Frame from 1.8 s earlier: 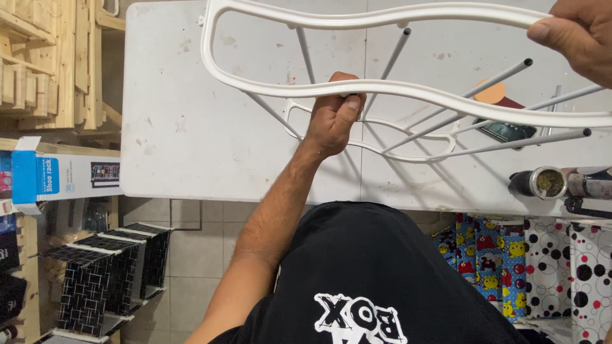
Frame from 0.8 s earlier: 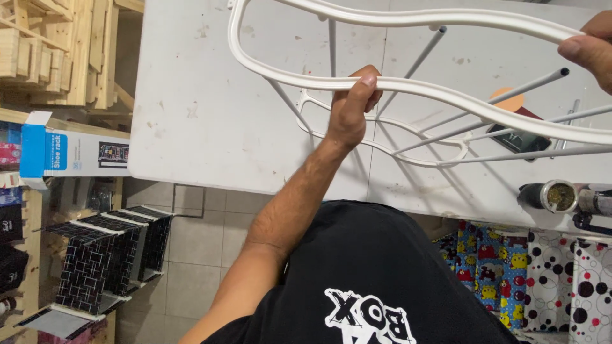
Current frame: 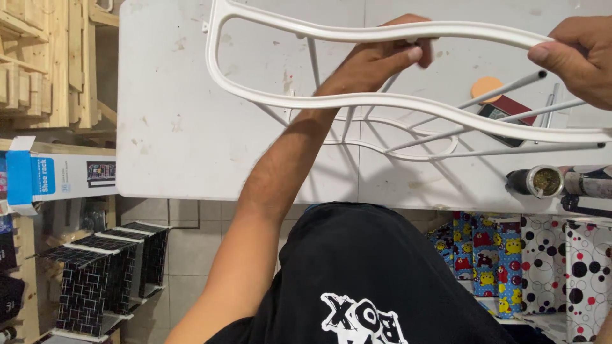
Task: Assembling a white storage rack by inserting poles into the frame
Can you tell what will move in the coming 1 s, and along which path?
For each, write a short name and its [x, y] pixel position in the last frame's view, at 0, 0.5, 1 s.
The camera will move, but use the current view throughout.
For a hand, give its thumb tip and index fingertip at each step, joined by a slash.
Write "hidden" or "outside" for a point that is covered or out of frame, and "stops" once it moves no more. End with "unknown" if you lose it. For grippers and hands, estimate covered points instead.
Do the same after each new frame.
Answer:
gray metal pole: [388, 82] [387, 78] [397, 71]
left hand: [419, 52]/[434, 38] [414, 45]/[427, 37] [337, 70]/[337, 67]

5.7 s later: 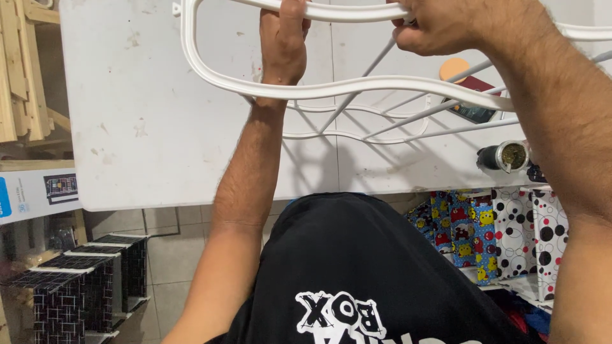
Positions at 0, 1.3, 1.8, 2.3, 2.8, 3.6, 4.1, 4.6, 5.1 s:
white wavy plastic side frame: [402, 50] [407, 52] [397, 63] [379, 57] [408, 44] [425, 53] [432, 49] [422, 54] [421, 53]
gray metal pole: hidden hidden hidden [333, 116] [330, 111] [346, 105] stops
gray metal pole: [365, 76] [365, 76] [365, 76] [365, 76] [365, 76] [365, 76] [365, 76] [365, 76] [374, 64]
gray metal pole: [285, 59] [285, 58] [298, 48] stops
gray metal pole: [409, 119] [409, 119] [409, 119] [409, 119] [409, 119] [411, 134] [411, 132] [412, 131] [415, 135]
left hand: outside/[292, 25] outside/[294, 29] [322, 94]/[281, 36] [352, 80]/[354, 110] [346, 66]/[351, 81] [445, 127]/[430, 136] [448, 123]/[456, 114] [434, 130]/[457, 111] [417, 26]/[426, 1]
right hand: [405, 33]/[412, 29] [405, 36]/[412, 31] [398, 47]/[404, 30] [396, 45]/[405, 20] [411, 28]/[462, 37] [474, 128]/[476, 113] [475, 125]/[481, 111] [525, 116]/[535, 98] [554, 63]/[546, 46]

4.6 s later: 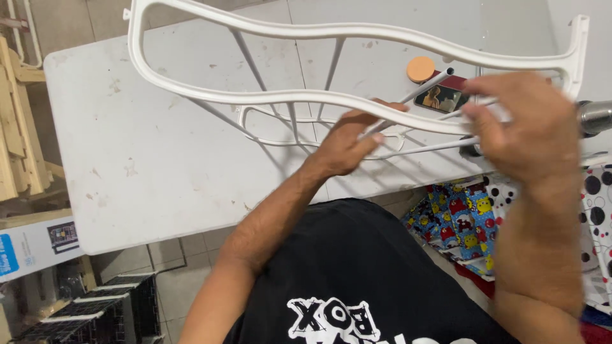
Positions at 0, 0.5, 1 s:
left hand: [382, 132]/[400, 111] [347, 42]/[350, 20] [351, 32]/[361, 30]
right hand: [461, 107]/[466, 89] [479, 55]/[469, 41] [466, 61]/[454, 45]

